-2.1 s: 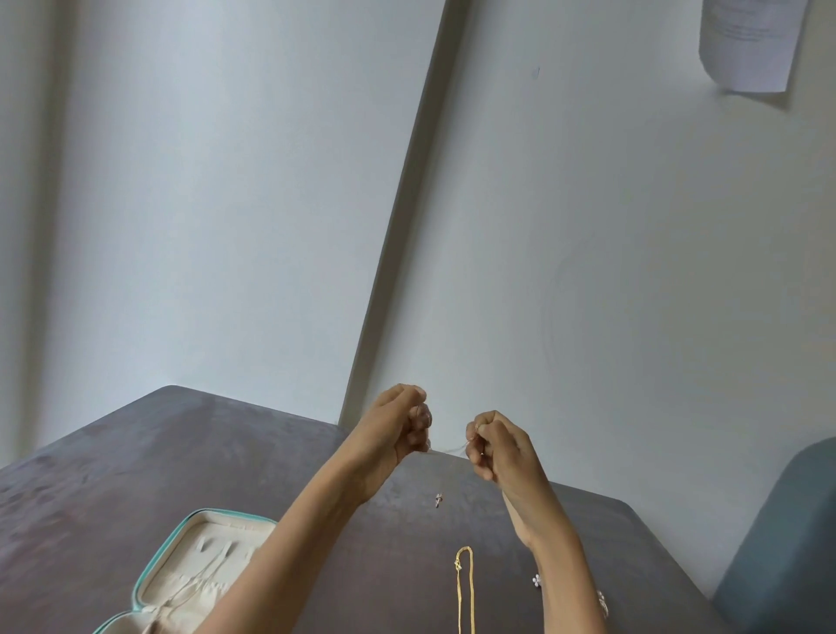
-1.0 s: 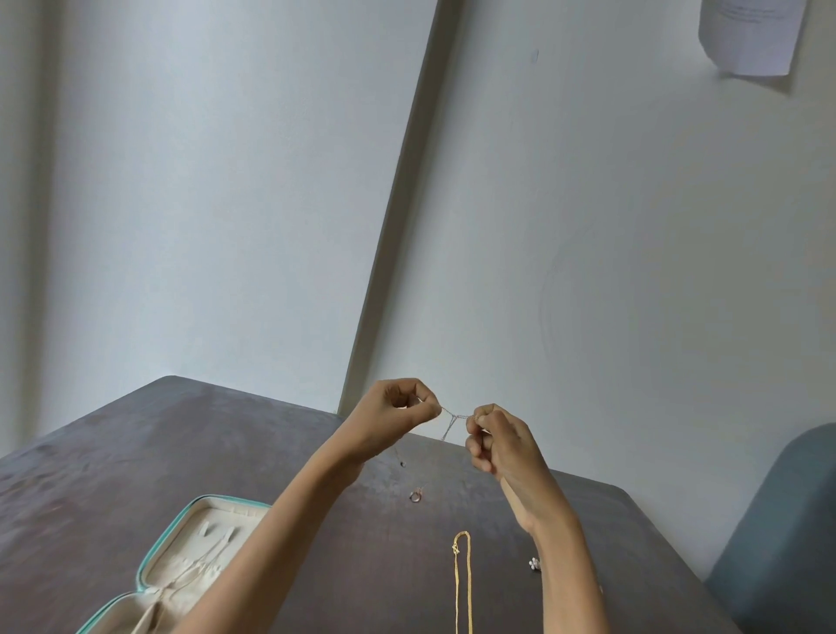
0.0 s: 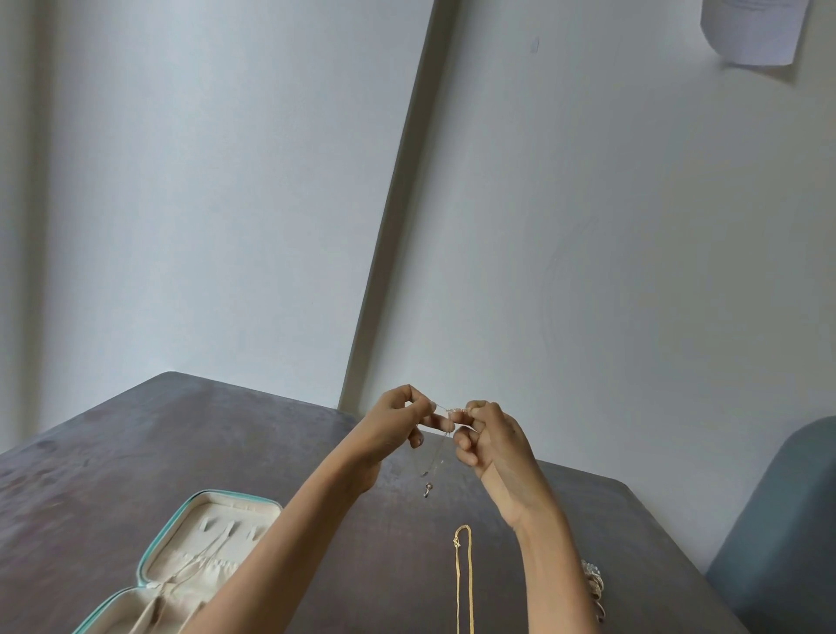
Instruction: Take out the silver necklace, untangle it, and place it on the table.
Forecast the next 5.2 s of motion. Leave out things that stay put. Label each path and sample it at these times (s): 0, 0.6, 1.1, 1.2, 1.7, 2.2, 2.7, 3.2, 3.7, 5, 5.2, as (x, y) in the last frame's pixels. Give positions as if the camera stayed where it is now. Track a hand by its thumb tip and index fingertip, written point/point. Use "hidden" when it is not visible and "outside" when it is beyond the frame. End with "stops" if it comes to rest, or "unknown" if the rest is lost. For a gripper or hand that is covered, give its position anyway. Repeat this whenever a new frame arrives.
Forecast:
silver necklace with ring pendant: (436, 452) (426, 444) (425, 441) (425, 437) (429, 436) (429, 429) (428, 432) (423, 437) (426, 437) (429, 452) (431, 451)
left hand: (432, 402)/(431, 411) (440, 398)/(434, 410) (442, 399)/(438, 411) (442, 398)/(437, 410) (440, 399)/(433, 410) (431, 391)/(426, 402) (433, 388)/(427, 397) (442, 389)/(435, 398) (444, 392)/(439, 400) (456, 425)/(452, 433) (450, 419)/(446, 428)
right hand: (470, 409)/(467, 415) (467, 414)/(468, 418) (465, 418)/(465, 421) (465, 418)/(465, 420) (466, 417)/(470, 421) (472, 417)/(484, 429) (465, 415)/(470, 432) (439, 419)/(430, 422) (441, 422)/(436, 426) (459, 415)/(454, 426) (454, 422)/(455, 435)

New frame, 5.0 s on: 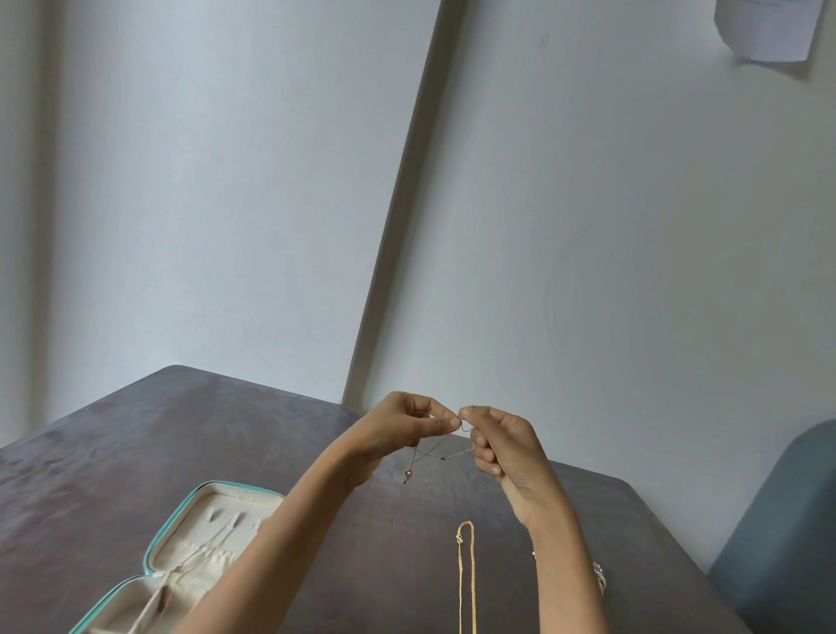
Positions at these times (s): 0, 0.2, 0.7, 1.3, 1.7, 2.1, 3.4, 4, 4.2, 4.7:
silver necklace with ring pendant: (434, 448) (436, 448) (433, 471) (445, 466) (440, 451) (434, 451) (424, 529) (419, 548) (421, 529) (403, 515)
left hand: (461, 422)/(457, 430) (454, 416)/(451, 424) (453, 427)/(454, 441) (448, 434)/(452, 433) (450, 416)/(453, 424) (427, 410)/(432, 412) (396, 502)/(395, 516) (376, 493)/(385, 506) (352, 489)/(362, 500) (339, 491)/(350, 497)
right hand: (463, 411)/(458, 422) (458, 418)/(459, 432) (448, 440)/(451, 451) (473, 437)/(476, 445) (473, 423)/(475, 427) (453, 432)/(457, 443) (450, 494)/(437, 501) (452, 503)/(433, 497) (453, 507)/(440, 484) (472, 478)/(457, 467)

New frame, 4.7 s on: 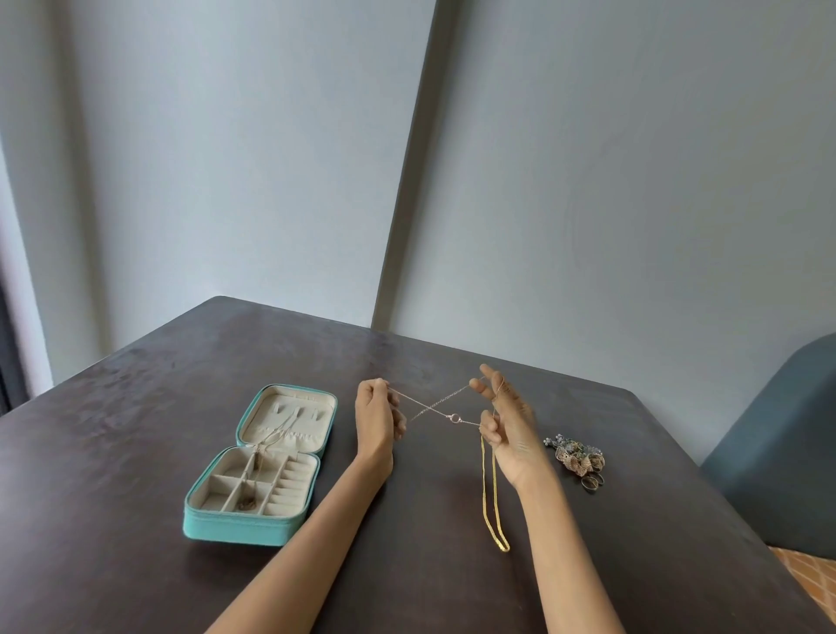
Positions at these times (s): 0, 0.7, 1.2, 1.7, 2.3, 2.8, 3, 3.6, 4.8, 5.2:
silver necklace with ring pendant: (435, 408) (448, 408) (438, 416) (430, 426) (434, 440) (442, 507) (442, 551) (432, 489) (445, 465) (443, 465)
left hand: (380, 391)/(390, 395) (412, 404)/(406, 373) (432, 346)/(432, 327) (463, 357)/(487, 354) (461, 355)/(476, 350) (501, 364)/(467, 378) (491, 395)/(464, 400) (437, 424)/(442, 419) (435, 397)/(444, 397) (433, 398)/(445, 398)
right hand: (494, 377)/(480, 371) (509, 367)/(480, 365) (430, 449)/(425, 436) (455, 436)/(450, 426) (479, 362)/(472, 372) (488, 387)/(482, 407) (490, 406)/(481, 424) (453, 428)/(457, 445) (474, 505)/(429, 512) (480, 481)/(436, 490)

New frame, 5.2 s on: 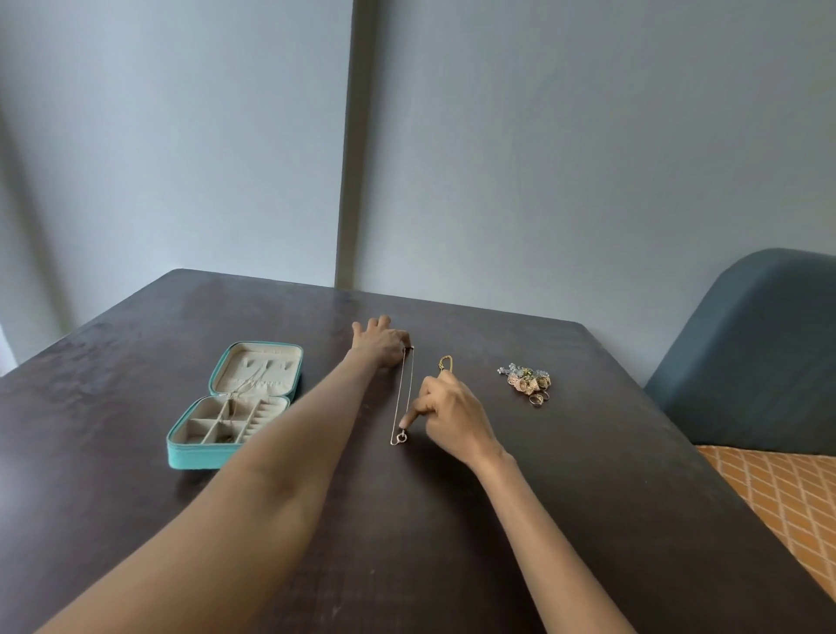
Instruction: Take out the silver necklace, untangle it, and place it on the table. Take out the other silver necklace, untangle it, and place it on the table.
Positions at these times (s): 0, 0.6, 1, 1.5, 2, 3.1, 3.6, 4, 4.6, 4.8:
silver necklace with small charm: (238, 390) (238, 390) (238, 390) (238, 390) (238, 390) (238, 390) (238, 390) (246, 375) (256, 353) (242, 328)
gold chain necklace: (445, 365) (445, 365) (449, 406) (451, 402) (443, 404) stops
left hand: (395, 343)/(407, 343) (401, 342)/(415, 337) (424, 358)/(447, 360) (433, 349)/(446, 349) (416, 326)/(436, 327) (224, 374)/(206, 375) (231, 364)/(229, 368) (230, 361)/(224, 364) (232, 359)/(229, 356) (234, 361)/(232, 356)
right hand: (436, 403)/(398, 417) (452, 406)/(414, 416) (489, 425)/(448, 426) (485, 433)/(449, 442) (495, 419)/(455, 415) (246, 378)/(282, 376) (274, 364)/(282, 362) (271, 353)/(285, 351) (275, 296)/(262, 305) (262, 265)/(252, 270)

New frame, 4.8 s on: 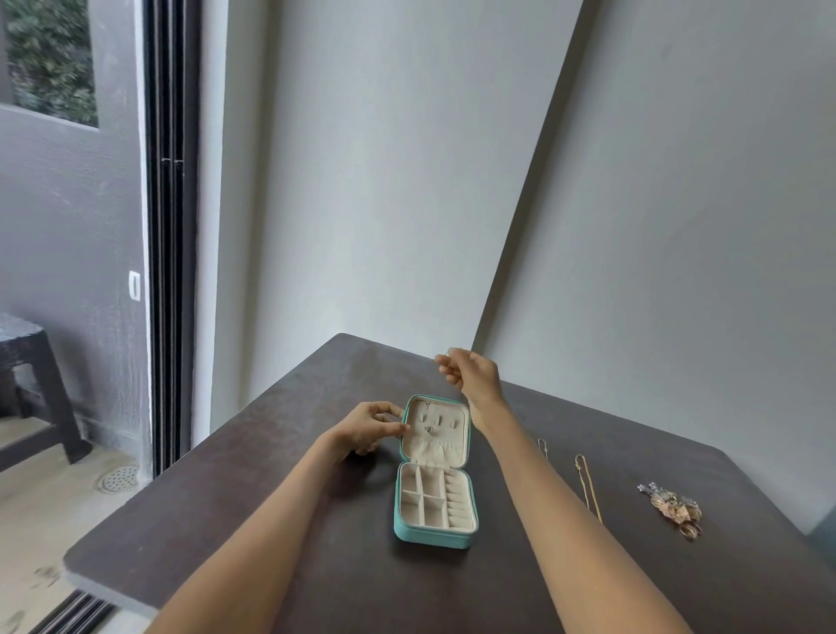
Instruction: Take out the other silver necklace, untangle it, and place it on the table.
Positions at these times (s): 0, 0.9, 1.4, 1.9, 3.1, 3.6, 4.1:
silver necklace with small charm: (441, 408) (464, 360) (503, 403) (513, 428) (527, 399) (556, 436) (556, 478)
left hand: (407, 429)/(403, 424) (451, 381)/(445, 391) (466, 344)/(470, 349) (519, 349)/(524, 355) (497, 367)/(513, 361) (560, 373)/(556, 381) (577, 395)/(573, 409)
right hand: (450, 354)/(444, 358) (500, 331)/(509, 338) (547, 387)/(552, 397) (523, 404)/(511, 400) (577, 362)/(570, 366) (567, 364)/(564, 369) (553, 445)/(556, 446)

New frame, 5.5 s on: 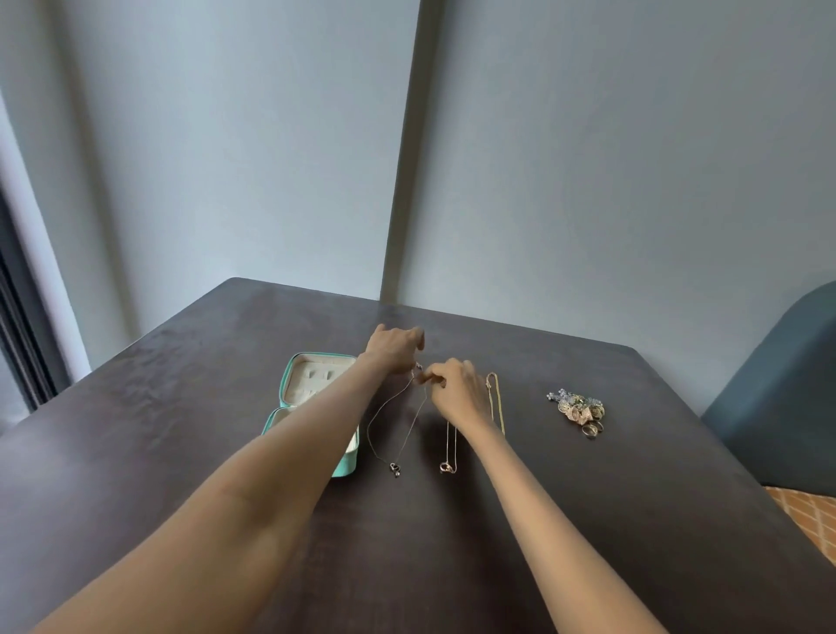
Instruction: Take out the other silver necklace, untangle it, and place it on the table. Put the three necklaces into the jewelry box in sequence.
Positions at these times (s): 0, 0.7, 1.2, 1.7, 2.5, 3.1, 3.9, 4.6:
silver necklace with small charm: (396, 422) (410, 422) (409, 423) (419, 402) stops
gold chain necklace: (496, 408) (496, 408) (496, 408) (496, 408) (498, 426) (508, 404) (489, 410) (461, 370)
left hand: (414, 356)/(418, 347) (408, 356)/(415, 356) (409, 355)/(415, 356) (434, 340)/(448, 339) (496, 365)/(492, 367) (514, 336)/(511, 363) (489, 339)/(501, 366) (460, 329)/(470, 332)
right hand: (439, 381)/(413, 383) (429, 442)/(391, 457) (429, 443)/(389, 457) (517, 391)/(495, 377) (509, 378)/(502, 370) (546, 321)/(535, 339) (475, 346)/(492, 368) (476, 387)/(467, 394)

